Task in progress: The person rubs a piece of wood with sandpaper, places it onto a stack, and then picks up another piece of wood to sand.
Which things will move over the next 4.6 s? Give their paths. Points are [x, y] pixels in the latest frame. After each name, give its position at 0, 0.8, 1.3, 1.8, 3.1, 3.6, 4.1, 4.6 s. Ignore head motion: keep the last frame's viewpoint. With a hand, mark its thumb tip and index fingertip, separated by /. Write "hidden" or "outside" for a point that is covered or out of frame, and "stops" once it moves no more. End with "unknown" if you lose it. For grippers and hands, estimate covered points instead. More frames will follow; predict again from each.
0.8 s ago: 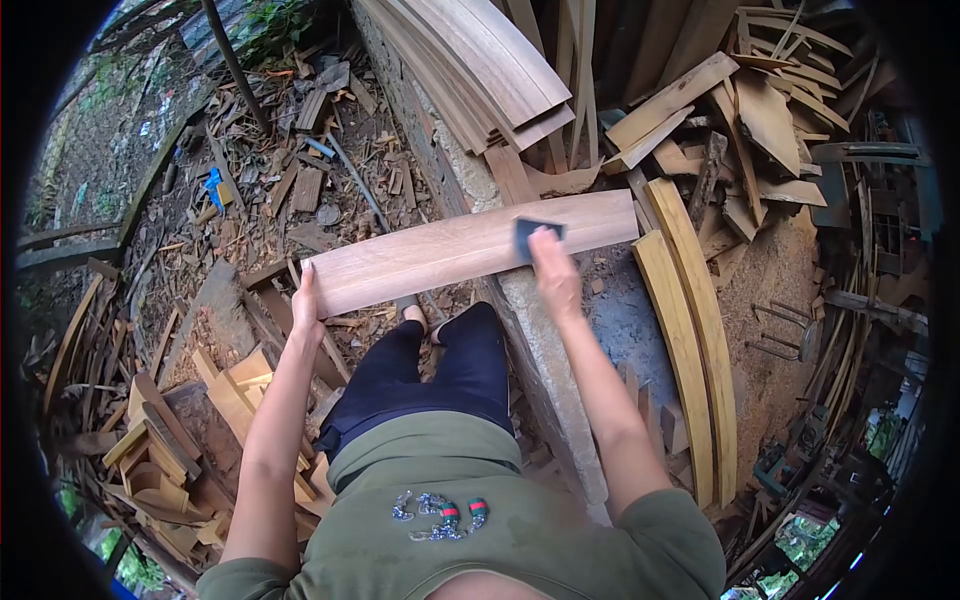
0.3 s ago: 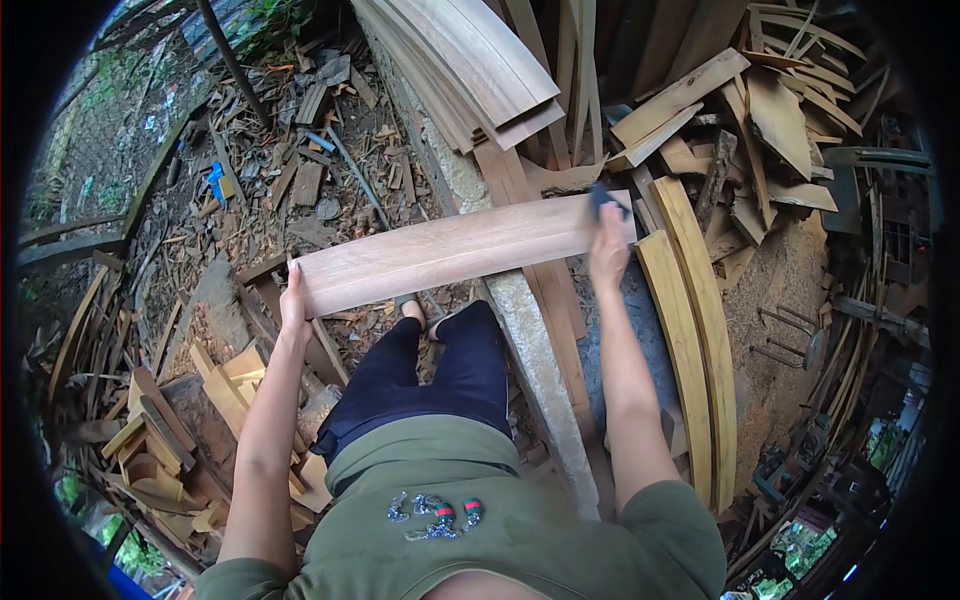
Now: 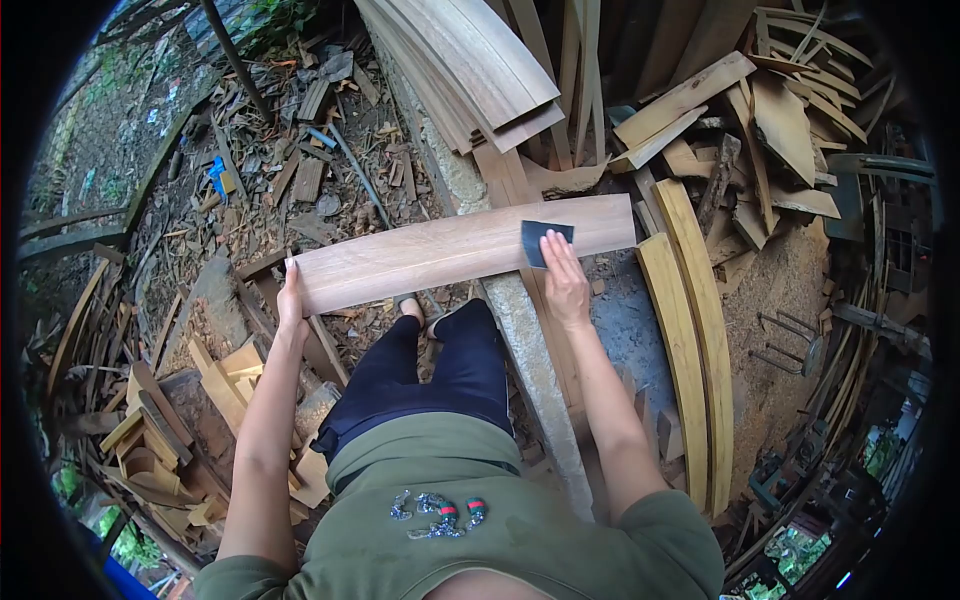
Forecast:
long pale wooden plank: [465, 247] [461, 246] [440, 248] [424, 257] [442, 251] [450, 247] [456, 247] [436, 302]
dark sandpaper piece: [546, 243] [562, 242] [470, 245] [384, 240] [464, 275] [580, 231] [636, 208] [662, 241]
left hand: [292, 260]/[307, 266] [291, 258]/[308, 262] [273, 264]/[312, 263] [267, 271]/[308, 261] [302, 267]/[314, 268] [297, 270]/[309, 272] [298, 267]/[309, 269] [231, 335]/[256, 328]
right hand: [554, 264]/[546, 238] [565, 265]/[565, 238] [483, 267]/[465, 240] [397, 265]/[376, 239] [480, 294]/[461, 270] [571, 254]/[571, 228] [628, 219]/[634, 214] [664, 253]/[648, 242]

